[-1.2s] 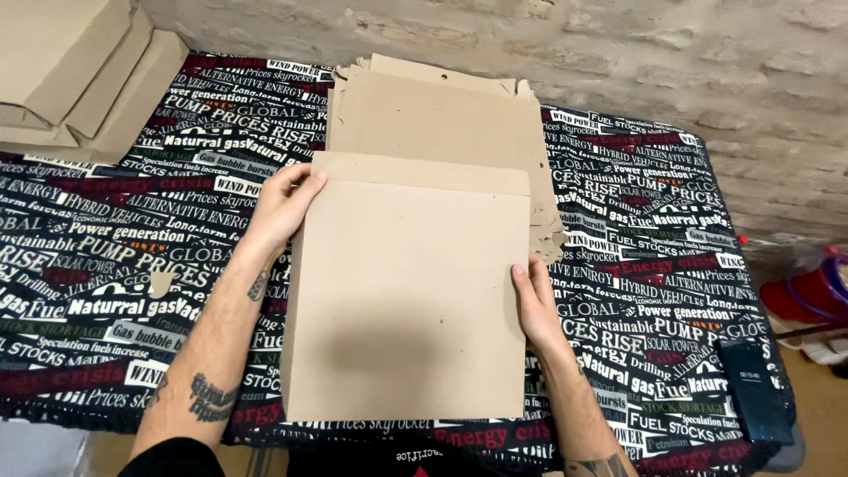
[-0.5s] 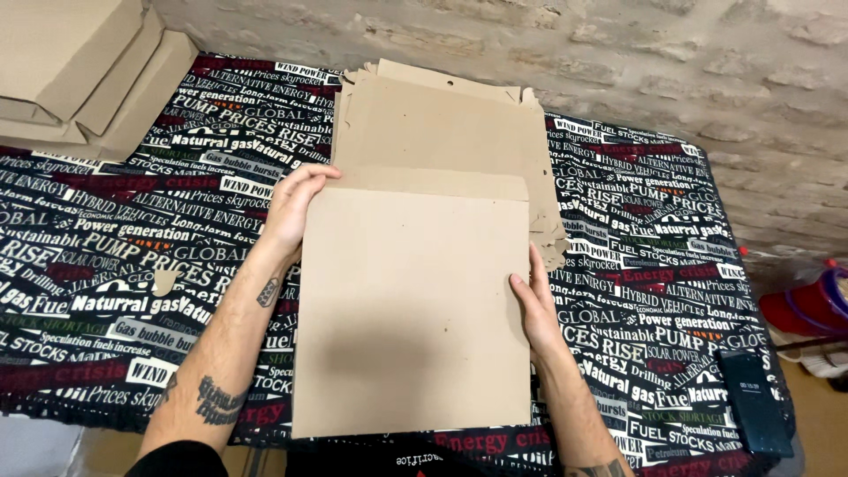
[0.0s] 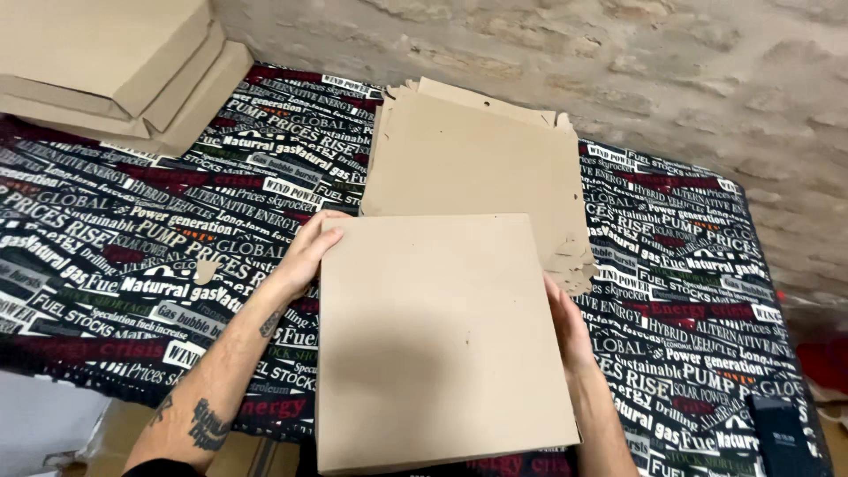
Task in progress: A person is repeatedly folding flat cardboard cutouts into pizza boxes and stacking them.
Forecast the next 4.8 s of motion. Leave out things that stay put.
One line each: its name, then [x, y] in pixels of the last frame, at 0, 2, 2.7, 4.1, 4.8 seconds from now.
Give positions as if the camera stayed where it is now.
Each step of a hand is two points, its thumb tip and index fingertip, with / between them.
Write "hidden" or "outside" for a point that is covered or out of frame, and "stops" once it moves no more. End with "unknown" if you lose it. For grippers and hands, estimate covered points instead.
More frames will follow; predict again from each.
closed brown cardboard pizza box: [440, 337] [246, 128] [249, 123] [267, 124] [274, 119]
left hand: [342, 229]/[350, 215] [317, 191]/[295, 195] [306, 192]/[285, 195] [299, 199]/[276, 159] [289, 207]/[272, 186]
right hand: [557, 286]/[539, 265] [536, 292]/[516, 281] [523, 305]/[508, 291] [506, 318]/[500, 299] [506, 323]/[496, 303]

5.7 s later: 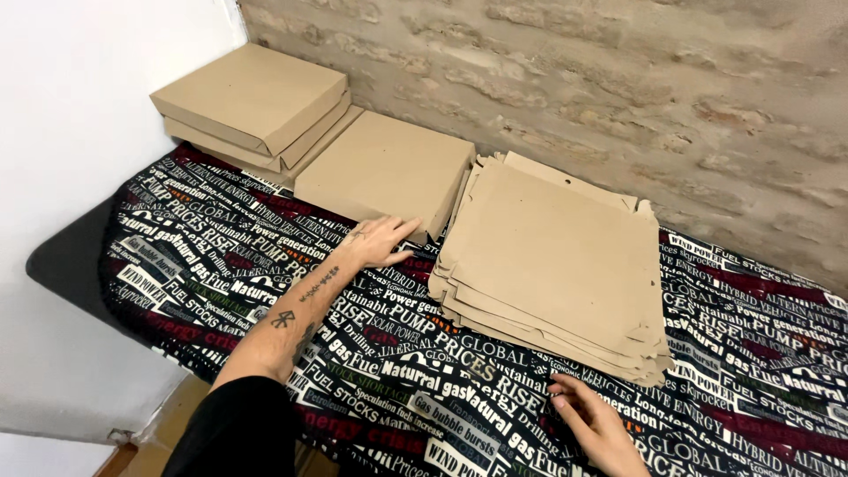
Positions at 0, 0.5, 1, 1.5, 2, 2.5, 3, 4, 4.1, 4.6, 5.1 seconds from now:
brown cardboard pizza box cutout: [554, 252] [554, 252] [554, 252] [560, 240] [570, 241] [528, 247] [571, 253] [542, 232] [546, 240] [553, 238] [563, 241]
left hand: [410, 250]/[419, 221] [407, 240]/[414, 216] [433, 265]/[454, 257] [462, 272]/[472, 271] [489, 281]/[494, 276] [439, 252]/[461, 226] [503, 308]/[503, 298] [487, 284]/[483, 277] [495, 294]/[490, 285] [480, 284]/[479, 279] [492, 292]/[503, 286]
right hand: [558, 402]/[550, 379] [564, 397]/[559, 371] [508, 311]/[511, 286] [533, 292]/[526, 284] [532, 296]/[518, 287] [568, 329]/[558, 334] [522, 314]/[519, 294] [569, 304]/[559, 282] [524, 309]/[520, 289] [532, 300]/[527, 291] [529, 301]/[522, 294]

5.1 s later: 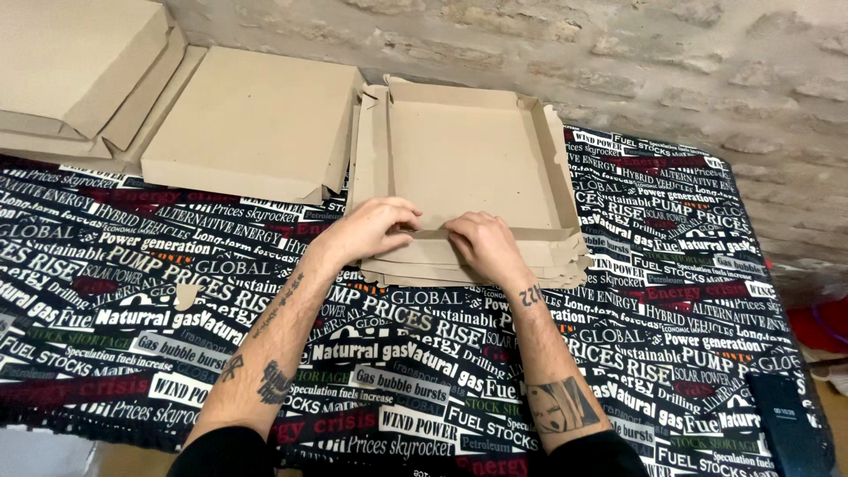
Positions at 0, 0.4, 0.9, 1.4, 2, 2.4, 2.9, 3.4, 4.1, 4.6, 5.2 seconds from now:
brown cardboard pizza box cutout: [472, 164] [447, 179] [482, 171] [487, 173] [482, 169] [455, 141] [270, 138] [229, 121] [220, 125] stops
brown cardboard pizza box cutout: hidden hidden hidden hidden hidden [397, 251] [397, 251] [397, 251] [433, 175] [444, 180] [496, 166]
left hand: [410, 237]/[420, 228] [360, 211]/[379, 182] [411, 239]/[407, 232] [408, 238]/[409, 237] [424, 245]/[424, 226] [372, 199]/[378, 195] [160, 199]/[159, 190] [119, 179]/[107, 162] [344, 213]/[367, 195] [373, 207]/[371, 203] [399, 214]/[404, 210]
right hand: [450, 235]/[442, 229] [489, 251]/[475, 259] [471, 237]/[466, 210] [459, 243]/[451, 241] [450, 246]/[442, 241] [481, 211]/[475, 195] [495, 205]/[493, 190] [456, 271]/[447, 227] [484, 238]/[462, 235] [559, 203]/[554, 182] [462, 231]/[453, 224]

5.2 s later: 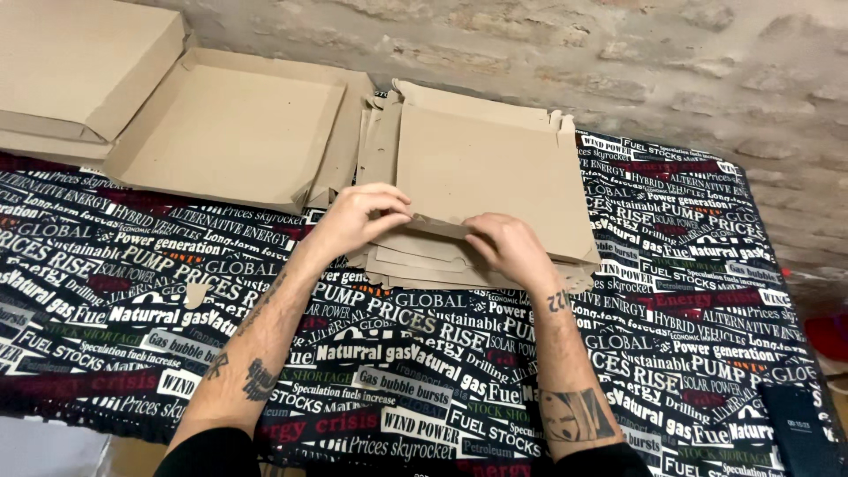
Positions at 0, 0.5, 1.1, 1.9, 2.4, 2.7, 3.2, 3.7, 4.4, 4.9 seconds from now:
brown cardboard pizza box cutout: [490, 175] [488, 173] [435, 187] [469, 169] [471, 170] [476, 171] [456, 180] [480, 172] stops
left hand: [405, 218]/[410, 214] [411, 222]/[412, 218] [352, 211]/[373, 184] [381, 243]/[389, 222] [396, 222]/[401, 220] [410, 237]/[415, 231] [372, 253]/[388, 204] [389, 239]/[386, 236] [375, 235]/[377, 232] [388, 224]/[392, 222]
right hand: [468, 236]/[459, 228] [464, 241]/[453, 238] [496, 261]/[487, 274] [462, 238]/[459, 234] [465, 238]/[457, 232] [455, 243]/[446, 239] [484, 255]/[474, 264] [440, 257]/[438, 222] [468, 235]/[462, 233] [464, 237]/[456, 232]

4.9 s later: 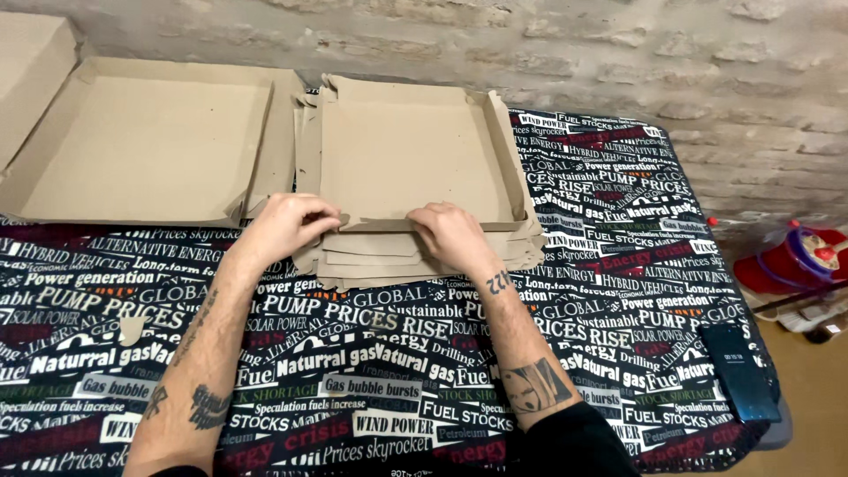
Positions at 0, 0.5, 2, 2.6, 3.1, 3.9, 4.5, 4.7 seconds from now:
brown cardboard pizza box cutout: [143, 143] [143, 143] [143, 143] [137, 139] [111, 82] [448, 128] [430, 163] [426, 163]
brown cardboard pizza box cutout: [415, 159] [420, 163] [412, 169] [413, 168] [445, 249] [445, 249] [445, 249] hidden
left hand: [336, 224]/[340, 222] [351, 242]/[356, 237] [345, 241]/[345, 240] [239, 195]/[227, 195] [62, 158]/[88, 186] [366, 187]/[349, 201] [354, 212]/[334, 240] [351, 217]/[329, 240]
right hand: [416, 229]/[408, 224] [398, 229]/[403, 233] [359, 243]/[364, 241] [388, 249]/[390, 224] [430, 207]/[434, 183] [545, 178]/[542, 182] [510, 199]/[518, 208] [501, 203]/[516, 211]

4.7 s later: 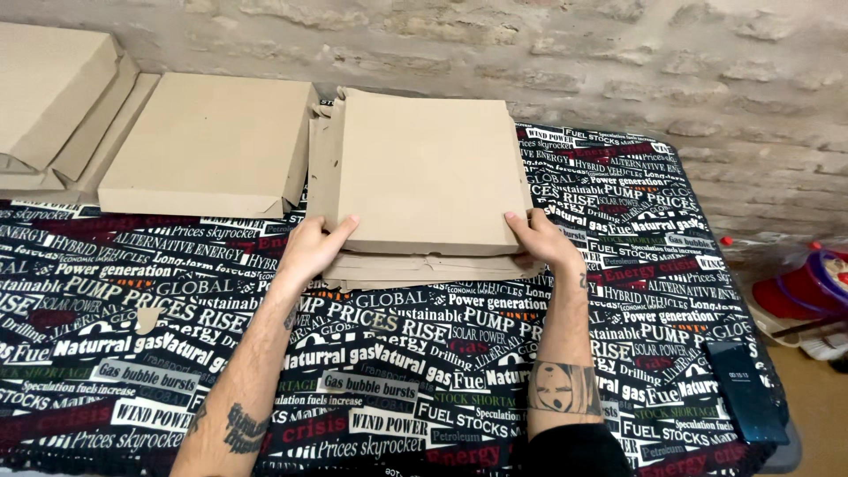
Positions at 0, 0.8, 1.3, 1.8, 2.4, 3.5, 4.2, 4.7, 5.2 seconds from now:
brown cardboard pizza box cutout: [429, 170] [425, 215] [430, 208] [423, 207] [423, 215] [430, 232] [428, 239] [420, 237] [426, 241]
brown cardboard pizza box cutout: hidden hidden hidden hidden [423, 100] [427, 119] [402, 118] [413, 112] [428, 119]
left hand: [358, 219]/[337, 241] [352, 240]/[324, 233] [361, 150]/[343, 159] [345, 127]/[332, 133] [308, 127]/[301, 112] [326, 146]/[324, 130] [348, 169]/[338, 145] [345, 153]/[322, 111] [282, 104]/[322, 125]
right hand: [503, 211]/[520, 220] [497, 218]/[518, 225] [499, 151]/[510, 167] [518, 149]/[518, 158] [539, 142]/[545, 119] [543, 138]/[546, 106] [541, 130]/[538, 102] [528, 132]/[526, 106] [532, 135]/[533, 113]

